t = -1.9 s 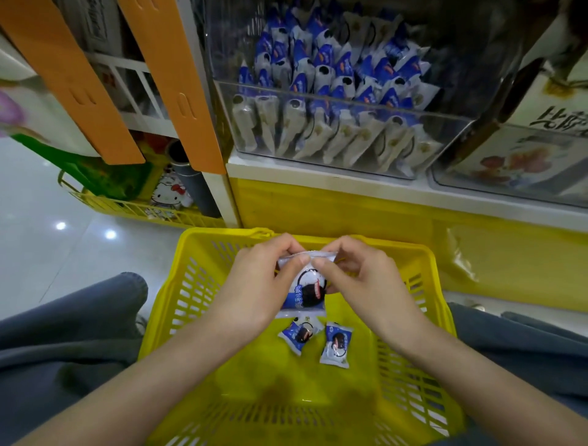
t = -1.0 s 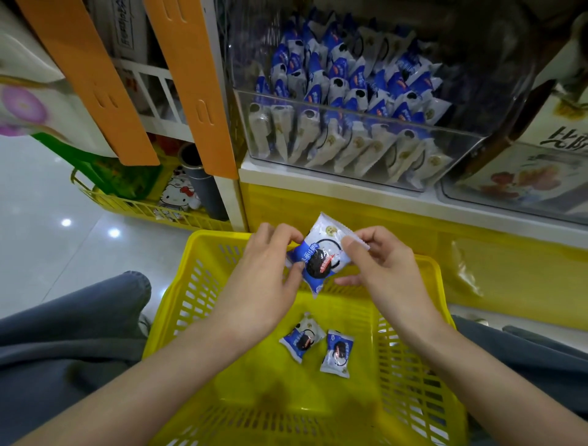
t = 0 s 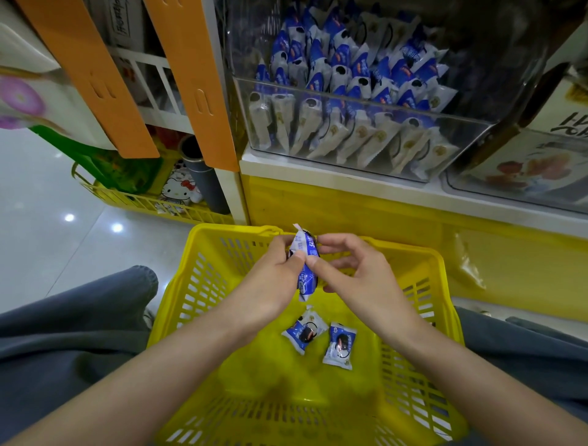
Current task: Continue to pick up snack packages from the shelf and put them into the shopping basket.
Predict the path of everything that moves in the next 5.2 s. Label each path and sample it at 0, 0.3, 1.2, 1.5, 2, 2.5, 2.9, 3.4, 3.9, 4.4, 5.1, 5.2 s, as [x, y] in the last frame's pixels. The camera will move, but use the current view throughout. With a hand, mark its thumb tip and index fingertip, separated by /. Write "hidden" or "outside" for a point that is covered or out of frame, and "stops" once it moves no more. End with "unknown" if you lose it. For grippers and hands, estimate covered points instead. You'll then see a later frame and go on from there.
blue and white Oreo packet: [305, 260] [301, 259] [310, 256] [307, 254] [308, 256] [302, 249] [314, 219] [324, 190] [369, 69] [373, 30] hidden hidden
left hand: [300, 245]/[304, 234] [310, 237]/[315, 236] [326, 253]/[319, 238] [316, 240]/[313, 233] [321, 242]/[317, 234] [301, 226]/[307, 223] [296, 199]/[312, 214] [296, 185]/[308, 181] [344, 34]/outside [323, 89]/[318, 110] [323, 84]/[322, 107] [323, 83]/[322, 106]
right hand: [302, 254]/[311, 238] [305, 252]/[307, 242] [325, 250]/[315, 246] [321, 249]/[311, 240] [323, 248]/[316, 235] [317, 256]/[310, 231] [311, 235]/[311, 212] [339, 190]/[329, 185] [352, 84]/[356, 65] [370, 31]/[381, 32] [401, 44]/[408, 50] [401, 50]/[408, 53]

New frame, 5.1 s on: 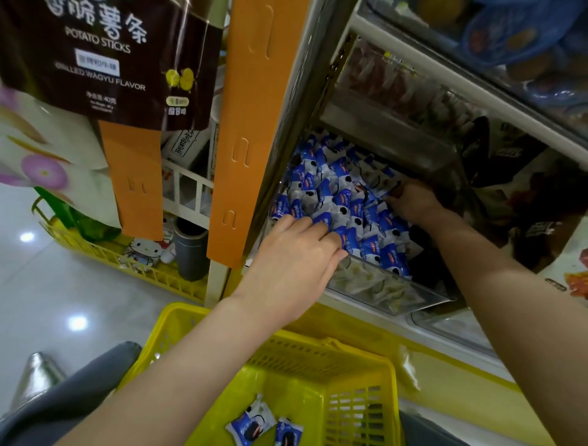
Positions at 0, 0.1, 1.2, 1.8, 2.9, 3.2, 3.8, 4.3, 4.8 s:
blue and white Oreo packet: [390, 191] [387, 192] [352, 231] [287, 317] [294, 307] [308, 313] [340, 293] [372, 303] [381, 262]
left hand: [342, 247]/[332, 251] [342, 247]/[332, 251] [328, 232]/[320, 225] [281, 306]/[290, 292] [298, 298]/[292, 287] [289, 280]/[282, 288] [329, 290]/[327, 277] [375, 280]/[380, 256] [365, 262]/[385, 228]
right hand: [386, 195]/[390, 199] [385, 198]/[389, 200] [376, 225]/[389, 227] [299, 344]/[296, 330] [297, 328]/[293, 298] [302, 319]/[313, 299] [379, 285]/[346, 282] [365, 302]/[353, 270] [377, 275]/[379, 240]

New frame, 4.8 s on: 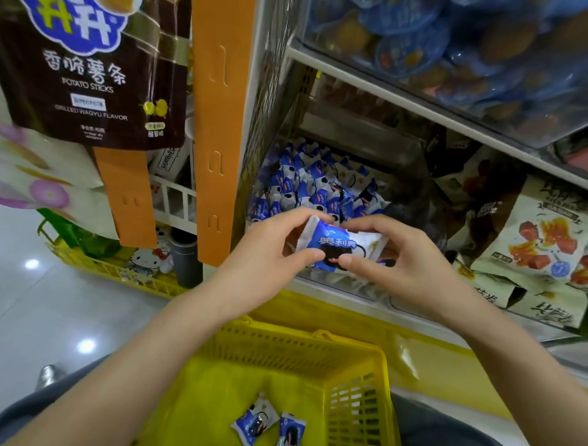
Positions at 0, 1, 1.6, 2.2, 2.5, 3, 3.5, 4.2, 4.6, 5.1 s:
blue and white Oreo packet: [339, 246] [354, 189] hidden hidden hidden hidden hidden hidden hidden hidden
blue and white Oreo packet: hidden hidden hidden hidden hidden [327, 134] [298, 264] [301, 323] [315, 313] [302, 310]
left hand: [326, 248]/[340, 217] [302, 236]/[294, 245] [294, 233]/[290, 243] [293, 239]/[291, 243] [292, 239]/[292, 244] [293, 241]/[296, 242] [298, 258]/[303, 248] [299, 286]/[298, 305] [320, 327]/[310, 308] [293, 292]/[300, 292]
right hand: [335, 258]/[336, 228] [348, 188]/[349, 192] [292, 145]/[291, 147] [298, 147]/[294, 150] [287, 143]/[292, 161] [342, 111]/[338, 113] [311, 233]/[308, 250] [307, 293]/[304, 300] [334, 289]/[329, 294] [299, 329]/[312, 299]

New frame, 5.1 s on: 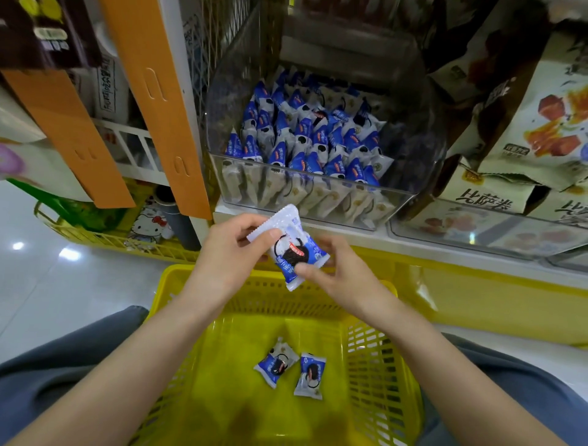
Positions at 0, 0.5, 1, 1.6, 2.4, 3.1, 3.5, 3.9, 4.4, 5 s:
blue and white Oreo packet: [290, 246] [300, 271] [312, 245] [302, 247] [301, 260] [292, 253] [289, 246] [279, 216] [288, 58] [277, 82]
left hand: [277, 229]/[283, 226] [292, 235]/[295, 250] [272, 225]/[300, 255] [291, 240]/[296, 222] [292, 246]/[294, 235] [272, 247]/[289, 233] [280, 224]/[298, 231] [257, 165]/[268, 192] [270, 161]/[265, 170] [265, 160]/[266, 173]
right hand: [291, 266]/[305, 237] [298, 246]/[299, 246] [310, 243]/[314, 238] [314, 241]/[293, 242] [290, 259]/[297, 242] [303, 249]/[292, 231] [285, 262]/[291, 233] [277, 236]/[284, 210] [288, 56]/[293, 65] [272, 86]/[283, 87]

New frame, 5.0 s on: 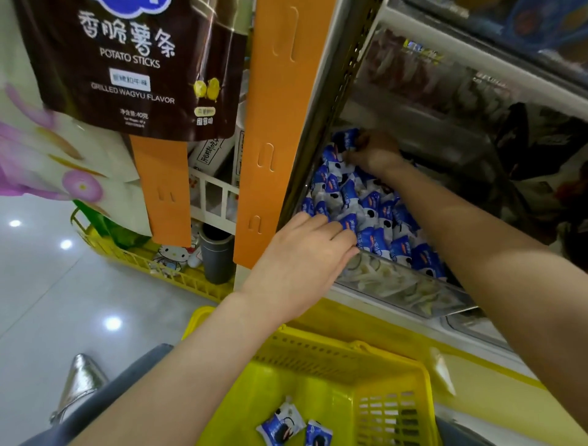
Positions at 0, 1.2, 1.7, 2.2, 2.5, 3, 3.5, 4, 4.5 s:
blue and white Oreo packet: hidden hidden hidden [396, 128] [394, 216] [355, 352] [340, 395] [350, 362] [363, 398]
left hand: [353, 242]/[343, 249] [357, 242]/[349, 247] [356, 242]/[346, 248] [366, 243]/[374, 218] [375, 249]/[362, 222] [359, 331]/[369, 323] [342, 340]/[343, 360] [338, 349]/[342, 345] [353, 351]/[356, 376]
right hand: [340, 151]/[349, 152] [332, 141]/[339, 132] [348, 151]/[355, 152] [408, 128]/[410, 118] [418, 225]/[421, 207] [369, 322]/[360, 330] [348, 367]/[346, 358] [363, 378]/[361, 361] [361, 360]/[368, 368]

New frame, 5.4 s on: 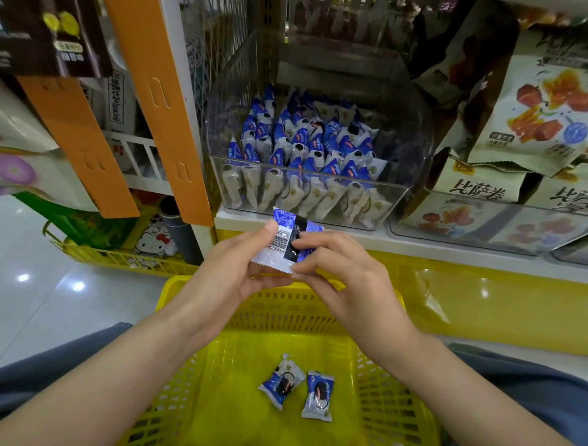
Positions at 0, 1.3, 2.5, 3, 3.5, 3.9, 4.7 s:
blue and white Oreo packet: [287, 243] [308, 258] [259, 252] [254, 244] [263, 186] [205, 143] [214, 136]
left hand: [277, 228]/[300, 237] [292, 259]/[299, 243] [238, 217]/[264, 231] [228, 211]/[243, 229] [254, 180]/[257, 165] [196, 140]/[204, 134] [208, 138]/[212, 125]
right hand: [296, 272]/[297, 268] [299, 255]/[288, 252] [242, 250]/[266, 222] [250, 240]/[240, 231] [265, 172]/[273, 195] [295, 93]/[304, 99] [304, 56]/[305, 68]

